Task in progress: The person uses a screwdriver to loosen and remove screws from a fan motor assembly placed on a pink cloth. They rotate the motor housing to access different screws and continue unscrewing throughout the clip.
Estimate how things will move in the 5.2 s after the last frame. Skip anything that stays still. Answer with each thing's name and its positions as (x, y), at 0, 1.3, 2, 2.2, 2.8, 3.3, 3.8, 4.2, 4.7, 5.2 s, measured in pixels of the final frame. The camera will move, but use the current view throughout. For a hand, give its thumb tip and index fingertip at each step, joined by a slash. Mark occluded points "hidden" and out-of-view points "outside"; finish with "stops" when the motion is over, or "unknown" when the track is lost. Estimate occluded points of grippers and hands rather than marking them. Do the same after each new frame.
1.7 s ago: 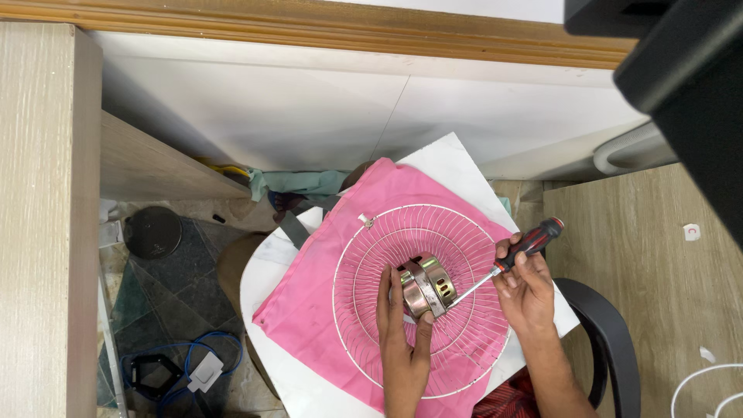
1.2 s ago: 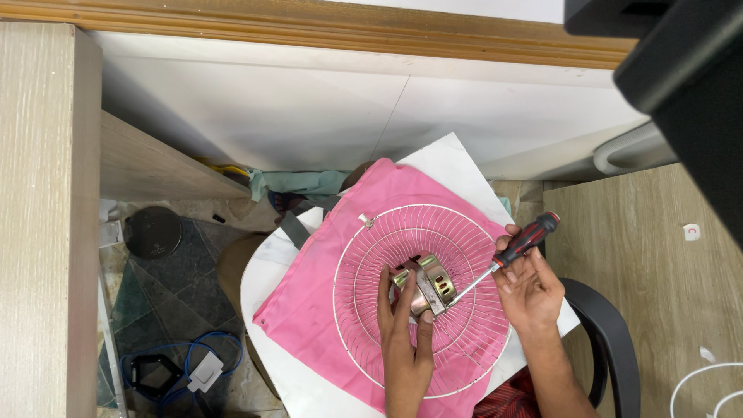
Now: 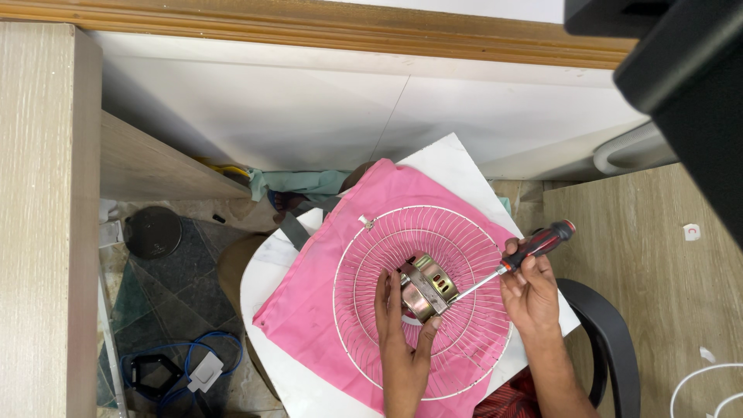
right hand: (532, 256)/(522, 243) (525, 256)/(520, 238) (524, 256)/(518, 240) (524, 257)/(513, 234) (524, 257)/(515, 236) (527, 257)/(514, 236) (522, 252)/(509, 232) (523, 253)/(508, 231) (524, 256)/(512, 235) (523, 257)/(512, 238)

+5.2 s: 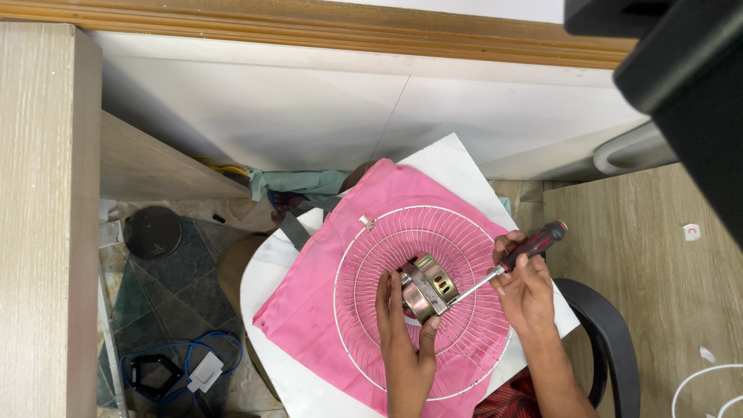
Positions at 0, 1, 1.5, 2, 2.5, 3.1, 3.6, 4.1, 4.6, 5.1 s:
red and black screwdriver: (511, 261) (517, 260) (512, 246) (511, 253) (511, 254) (493, 251) (489, 251) (489, 253) (497, 260) (497, 260)
metal fan motor: (426, 287) (425, 284) (425, 283) (423, 284) (421, 286) (410, 293) (405, 293) (409, 289) stops
left hand: (438, 313)/(391, 274) (434, 308)/(399, 273) (435, 309)/(402, 271) (434, 309)/(399, 272) (431, 310)/(396, 274) (419, 315)/(383, 281) (415, 315)/(379, 282) stops
right hand: (523, 257)/(512, 238) (531, 259)/(521, 242) (527, 256)/(518, 224) (528, 253)/(517, 239) (532, 246)/(513, 241) (511, 244)/(494, 235) (499, 246)/(488, 239) (504, 244)/(484, 236) (516, 252)/(503, 248) (520, 250)/(505, 238)

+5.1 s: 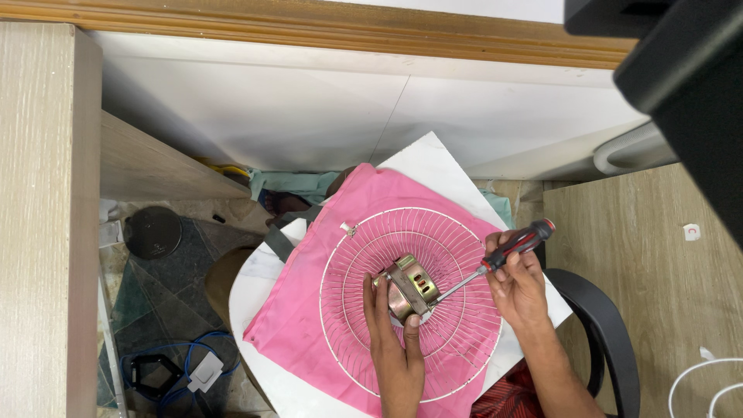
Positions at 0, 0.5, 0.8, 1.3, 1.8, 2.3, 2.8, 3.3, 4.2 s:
right hand: (517, 252)/(503, 239) (509, 257)/(496, 235) (500, 251)/(493, 232) (509, 256)/(489, 230) (511, 256)/(501, 243) (506, 257)/(500, 242) (508, 261)/(501, 249) (507, 260)/(496, 243) (508, 259)/(498, 238)

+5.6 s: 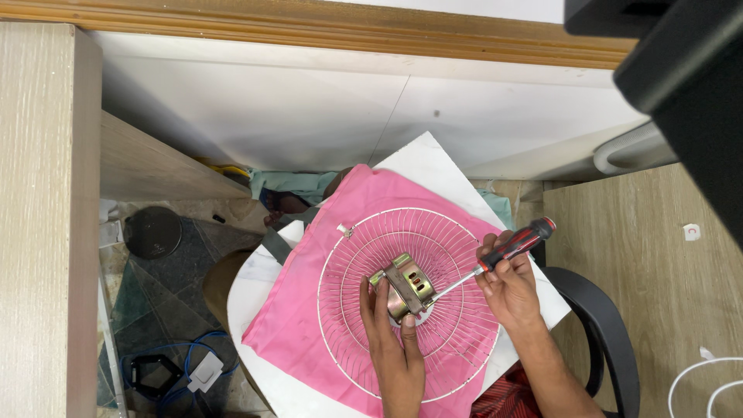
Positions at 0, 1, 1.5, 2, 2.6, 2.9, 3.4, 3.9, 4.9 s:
red and black screwdriver: (492, 260) (487, 258) (481, 250) (487, 254) (493, 263) (482, 251) (488, 255) (493, 262) (488, 255)
right hand: (505, 260)/(498, 250) (498, 265)/(487, 238) (494, 258)/(487, 230) (499, 257)/(490, 235) (501, 264)/(496, 252) (496, 255)/(488, 230) (501, 254)/(489, 235) (506, 260)/(498, 250) (504, 254)/(486, 235)

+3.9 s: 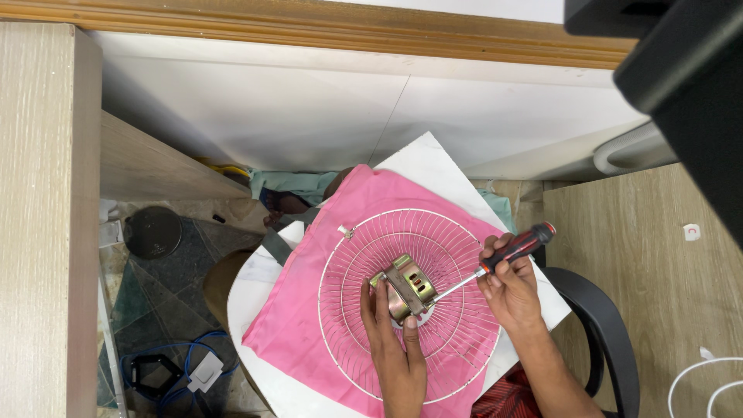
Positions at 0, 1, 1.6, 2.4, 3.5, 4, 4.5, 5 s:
red and black screwdriver: (493, 262) (488, 256) (484, 253) (486, 252) (483, 252) (486, 254) (483, 250) (491, 256)
right hand: (506, 261)/(498, 251) (504, 255)/(486, 236) (507, 256)/(487, 234) (505, 253)/(490, 233) (499, 248)/(485, 233) (500, 253)/(489, 241) (506, 244)/(484, 231) (511, 253)/(495, 241)

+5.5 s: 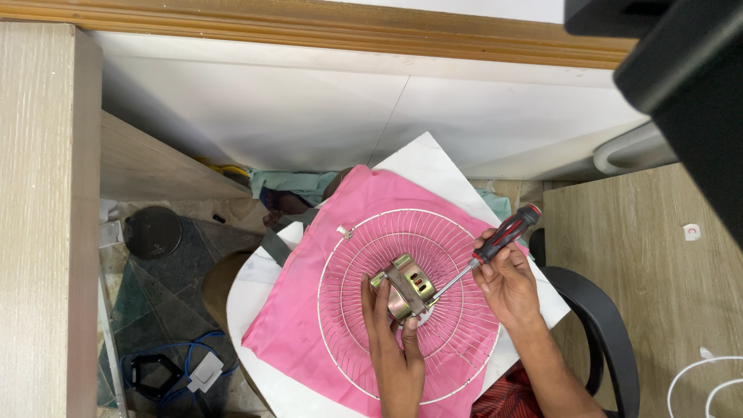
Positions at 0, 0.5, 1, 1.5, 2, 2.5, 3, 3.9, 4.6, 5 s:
red and black screwdriver: (485, 252) (489, 253) (485, 252) (493, 253) (483, 255) (491, 250) (497, 247) (493, 250) (495, 251) (509, 266)
metal fan motor: (404, 288) (407, 289) (403, 287) (405, 288) (404, 287) (400, 290) (402, 292) (401, 306) stops
left hand: (408, 312)/(382, 279) (413, 316)/(386, 283) (405, 312)/(381, 280) (411, 315)/(380, 284) (430, 310)/(380, 299) (431, 304)/(381, 292) (418, 318)/(386, 291) (427, 311)/(374, 287) (420, 306)/(372, 283) (424, 317)/(397, 277)
right hand: (507, 249)/(487, 235) (508, 248)/(492, 240) (498, 245)/(493, 242) (517, 241)/(496, 242) (498, 247)/(486, 239) (513, 244)/(497, 235) (518, 243)/(503, 233) (506, 251)/(497, 237) (508, 250)/(499, 234) (520, 276)/(519, 243)

